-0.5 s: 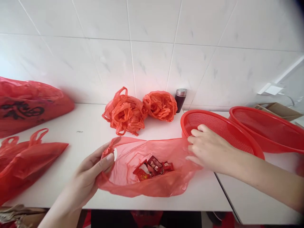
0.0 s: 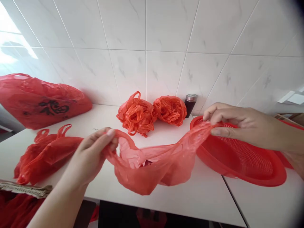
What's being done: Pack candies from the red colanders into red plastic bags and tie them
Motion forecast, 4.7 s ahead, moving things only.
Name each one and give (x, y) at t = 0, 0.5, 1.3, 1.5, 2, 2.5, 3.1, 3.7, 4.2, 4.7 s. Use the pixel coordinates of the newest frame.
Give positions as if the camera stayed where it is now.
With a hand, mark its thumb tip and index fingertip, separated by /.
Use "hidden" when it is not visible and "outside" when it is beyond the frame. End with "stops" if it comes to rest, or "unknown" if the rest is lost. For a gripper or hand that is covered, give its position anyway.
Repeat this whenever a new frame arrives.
translucent red plastic bag with candies: (152, 166) (155, 150) (142, 158) (140, 151) (150, 157) (153, 157) (153, 153) (152, 159) (155, 164) (154, 163)
left hand: (116, 133)/(113, 148) (129, 112)/(127, 126) (149, 120)/(149, 131) (152, 133)/(154, 139) (151, 132)/(159, 126) (133, 147)/(137, 148) (141, 144)/(142, 149) (141, 149)/(143, 153) (143, 150)/(143, 153) (142, 152)/(143, 156)
right hand: (207, 131)/(211, 134) (205, 116)/(206, 116) (155, 126)/(154, 127) (155, 139)/(152, 133) (156, 133)/(153, 134) (166, 139)/(170, 140) (163, 143)/(166, 140) (160, 164)/(162, 154) (166, 149)/(167, 149) (164, 143)/(165, 145)

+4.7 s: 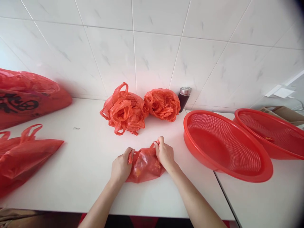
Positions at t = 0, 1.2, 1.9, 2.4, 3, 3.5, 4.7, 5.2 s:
translucent red plastic bag with candies: (145, 165) (144, 167) (144, 168) (144, 174) (142, 178) (141, 177) hidden hidden
filled red plastic bag with loop handles: (23, 160) (23, 160) (23, 160) (23, 160) (23, 160) (23, 160) hidden (29, 165)
left hand: (131, 154)/(133, 157) (123, 162)/(126, 165) (139, 160)/(143, 158) (144, 158)/(145, 157) stops
right hand: (156, 142)/(157, 144) (165, 141)/(167, 138) (145, 160)/(144, 152) (147, 159)/(145, 155) (147, 160)/(143, 157) (147, 158)/(141, 158) (149, 157)/(147, 156) (148, 156)/(146, 157)

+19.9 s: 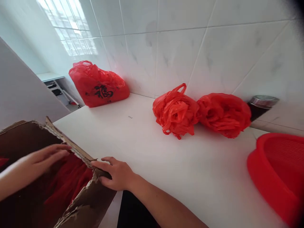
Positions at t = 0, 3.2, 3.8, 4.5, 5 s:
crumpled empty red plastic bag: hidden hidden hidden (277, 105) (298, 179)
crumpled empty red plastic bag: hidden hidden hidden (238, 117) (204, 127)
right hand: (101, 180)/(93, 162) outside (222, 112)/(219, 108) (286, 109)/(282, 102) outside

